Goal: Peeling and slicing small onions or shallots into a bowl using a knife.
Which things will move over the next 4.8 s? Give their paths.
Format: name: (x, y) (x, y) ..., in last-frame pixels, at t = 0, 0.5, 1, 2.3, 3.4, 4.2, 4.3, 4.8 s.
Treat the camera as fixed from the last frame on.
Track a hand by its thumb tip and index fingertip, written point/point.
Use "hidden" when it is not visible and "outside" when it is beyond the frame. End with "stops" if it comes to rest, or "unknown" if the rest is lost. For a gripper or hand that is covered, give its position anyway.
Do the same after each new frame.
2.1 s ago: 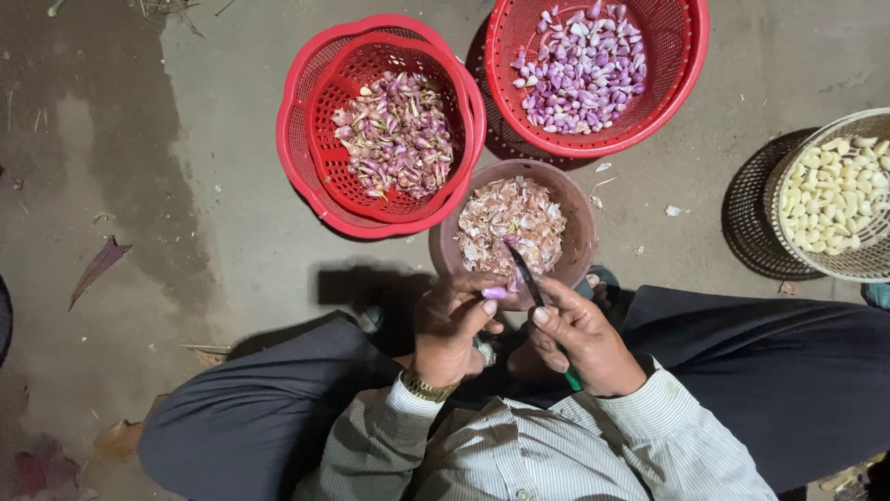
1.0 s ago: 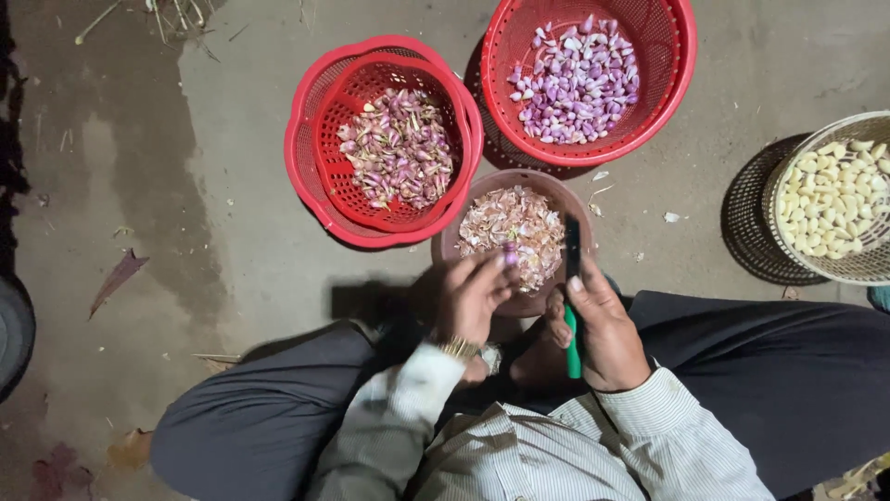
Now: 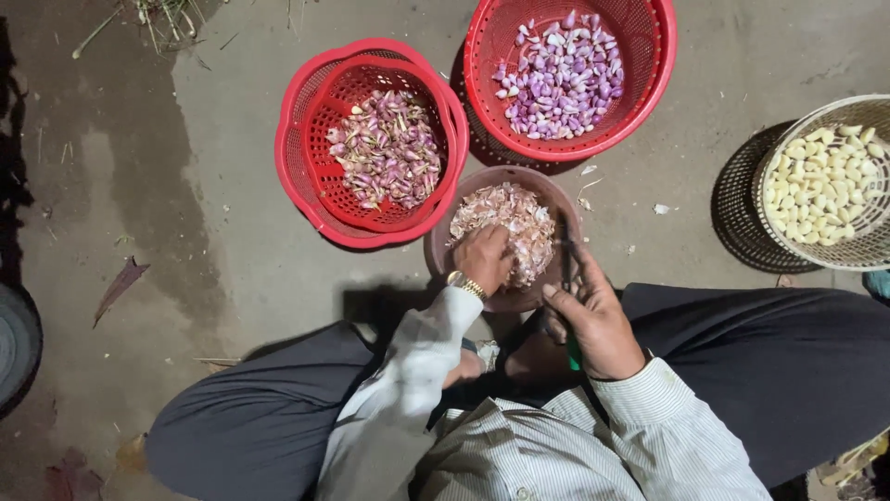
green-handled knife: (567, 285) (531, 310) (517, 318) (515, 325) (517, 323) (513, 323) (519, 324) (531, 310)
small purple shallot: (490, 259) (473, 282) (485, 289) (480, 300) (490, 297) (488, 304) (492, 305) (484, 299)
left hand: (506, 257)/(503, 243) (473, 289)/(466, 270) (488, 300)/(481, 281) (486, 306)/(473, 297) (483, 290)/(479, 279) (488, 328)/(483, 293) (491, 306)/(483, 296) (482, 301)/(479, 290)
right hand: (548, 290)/(559, 244) (522, 311)/(515, 265) (518, 314)/(500, 278) (514, 334)/(494, 290) (514, 323)/(502, 290) (516, 332)/(501, 292) (519, 329)/(504, 294) (526, 310)/(515, 279)

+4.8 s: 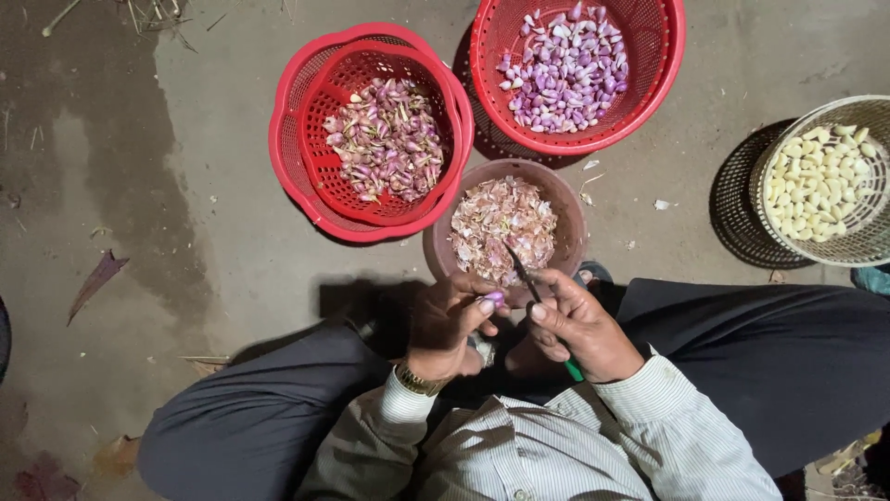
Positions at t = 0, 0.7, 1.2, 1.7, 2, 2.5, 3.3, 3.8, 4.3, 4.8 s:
green-handled knife: (542, 309) (533, 325) (536, 321) (535, 313) (532, 323) (526, 320) (526, 320) (524, 320) (524, 321) (533, 315)
right hand: (537, 309)/(525, 277) (534, 334)/(519, 288) (536, 329)/(526, 285) (535, 322)/(521, 276) (531, 328)/(511, 285) (527, 330)/(508, 284) (526, 329)/(510, 283) (526, 337)/(507, 285) (527, 334)/(504, 285) (533, 324)/(519, 282)

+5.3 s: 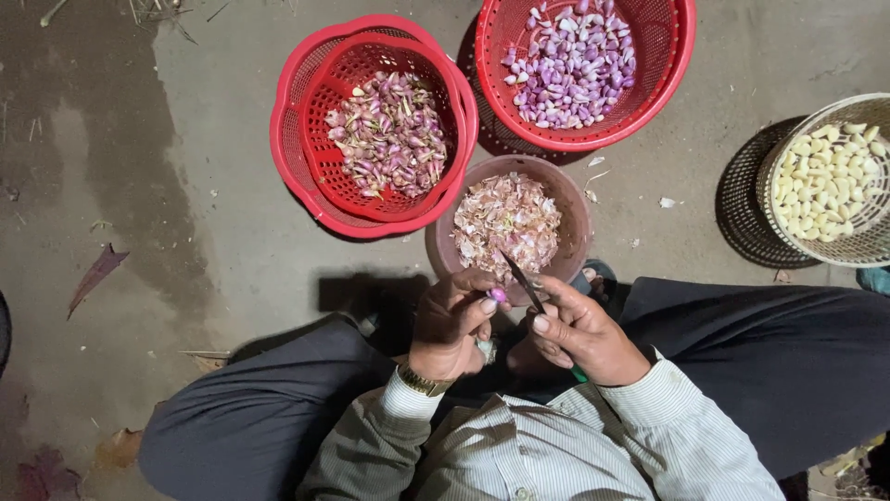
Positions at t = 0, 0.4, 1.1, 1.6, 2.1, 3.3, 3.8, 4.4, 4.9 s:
green-handled knife: (542, 313) (531, 324) (529, 311) (553, 293) (575, 287) (534, 297) (563, 289) (557, 307) (565, 302)
small pale purple shallot: hidden hidden hidden hidden hidden hidden (491, 257) (509, 299) (519, 307)
left hand: (491, 301)/(489, 285) (500, 303)/(490, 288) (493, 292)/(486, 286) (492, 289)/(489, 281) (424, 162)/(421, 147) (430, 180)/(429, 170) (488, 244)/(485, 226) (517, 308)/(508, 285) (517, 315)/(518, 287)
right hand: (540, 323)/(526, 277) (534, 339)/(512, 290) (536, 328)/(521, 287) (545, 288)/(539, 251) (552, 285)/(549, 290) (519, 310)/(520, 273) (530, 295)/(528, 290) (521, 312)/(526, 308) (532, 306)/(532, 306)

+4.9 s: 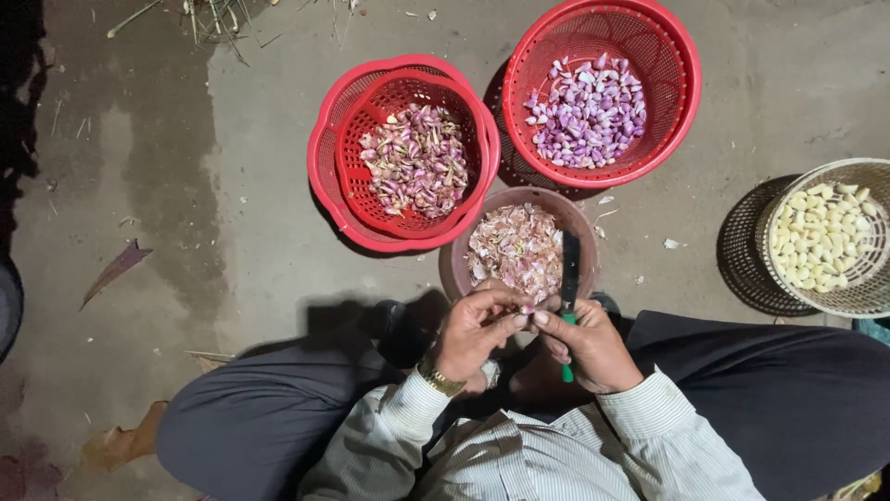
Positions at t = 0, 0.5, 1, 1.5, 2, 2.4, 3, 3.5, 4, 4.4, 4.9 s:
green-handled knife: (569, 309) (546, 326) (537, 331) (545, 328) (542, 329) (541, 330) (542, 330) (550, 323) (539, 328) stops
small pale purple shallot: (526, 310) (508, 302) (507, 313) (507, 302) (510, 303) (512, 308) (517, 313) (504, 298) (507, 300) stops
left hand: (524, 316)/(526, 291) (513, 309)/(505, 293) (511, 317)/(497, 314) (501, 301)/(509, 290) (510, 307)/(496, 304) (519, 316)/(504, 306) (523, 315)/(512, 307) (506, 303)/(502, 291) (510, 306)/(498, 297) (511, 307)/(498, 298) (513, 306)/(505, 296)
right hand: (538, 310)/(538, 311) (546, 334)/(524, 293) (539, 347)/(525, 302) (544, 331)/(533, 298) (546, 333)/(529, 294) (541, 342)/(526, 300) (541, 336)/(525, 304) (552, 324)/(531, 286) (542, 339)/(524, 298) stops

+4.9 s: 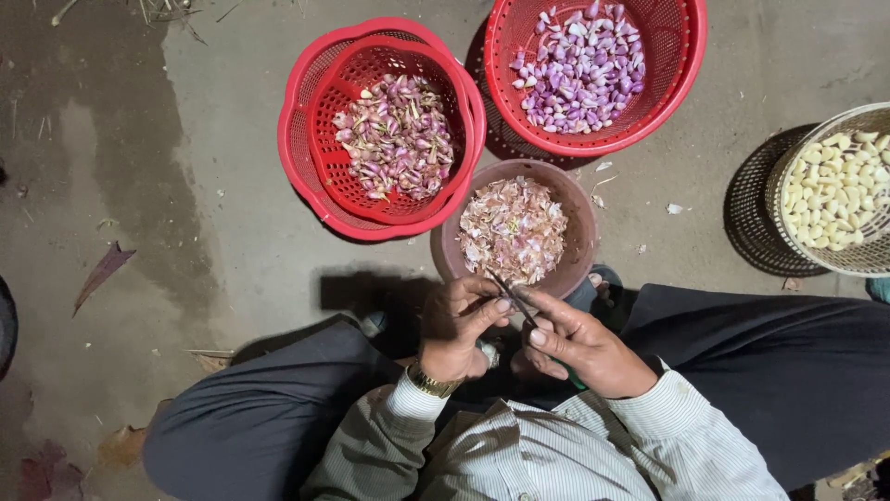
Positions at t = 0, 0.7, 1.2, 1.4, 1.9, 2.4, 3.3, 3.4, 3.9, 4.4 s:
green-handled knife: (534, 324) (535, 322) (535, 322) (534, 319) (537, 314) (552, 299) (556, 313) (552, 320) (533, 323) (530, 331)
slender pinkish shallot: hidden hidden hidden hidden hidden hidden hidden (510, 277) (498, 301) (492, 305)
left hand: (506, 298)/(498, 287) (505, 297)/(494, 286) (505, 297)/(496, 286) (511, 302)/(494, 280) (502, 295)/(497, 282) (491, 290)/(487, 278) (510, 242)/(509, 214) (496, 274)/(492, 247) (498, 304)/(488, 294) (496, 314)/(486, 303)
right hand: (538, 332)/(519, 286) (535, 331)/(515, 286) (538, 330)/(518, 286) (537, 329)/(518, 285) (536, 321)/(522, 279) (546, 300)/(538, 262) (544, 300)/(542, 258) (540, 308)/(536, 263) (537, 323)/(512, 288) (532, 342)/(512, 291)

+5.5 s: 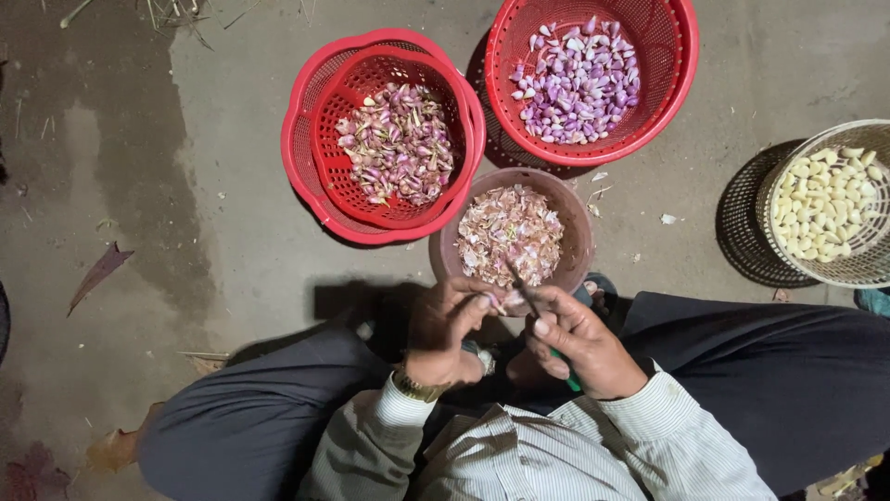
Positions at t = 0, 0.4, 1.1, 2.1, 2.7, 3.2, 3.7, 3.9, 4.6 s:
left hand: (488, 298)/(490, 291) (496, 308)/(484, 299) (501, 314)/(495, 301) (503, 312)/(491, 298) (500, 313)/(489, 299) (499, 310)/(490, 297) stops
right hand: (537, 321)/(521, 294) (530, 343)/(511, 298) (537, 322)/(523, 285) (534, 343)/(516, 298) (534, 343)/(513, 299) (532, 347)/(511, 299) (536, 338)/(520, 298) stops

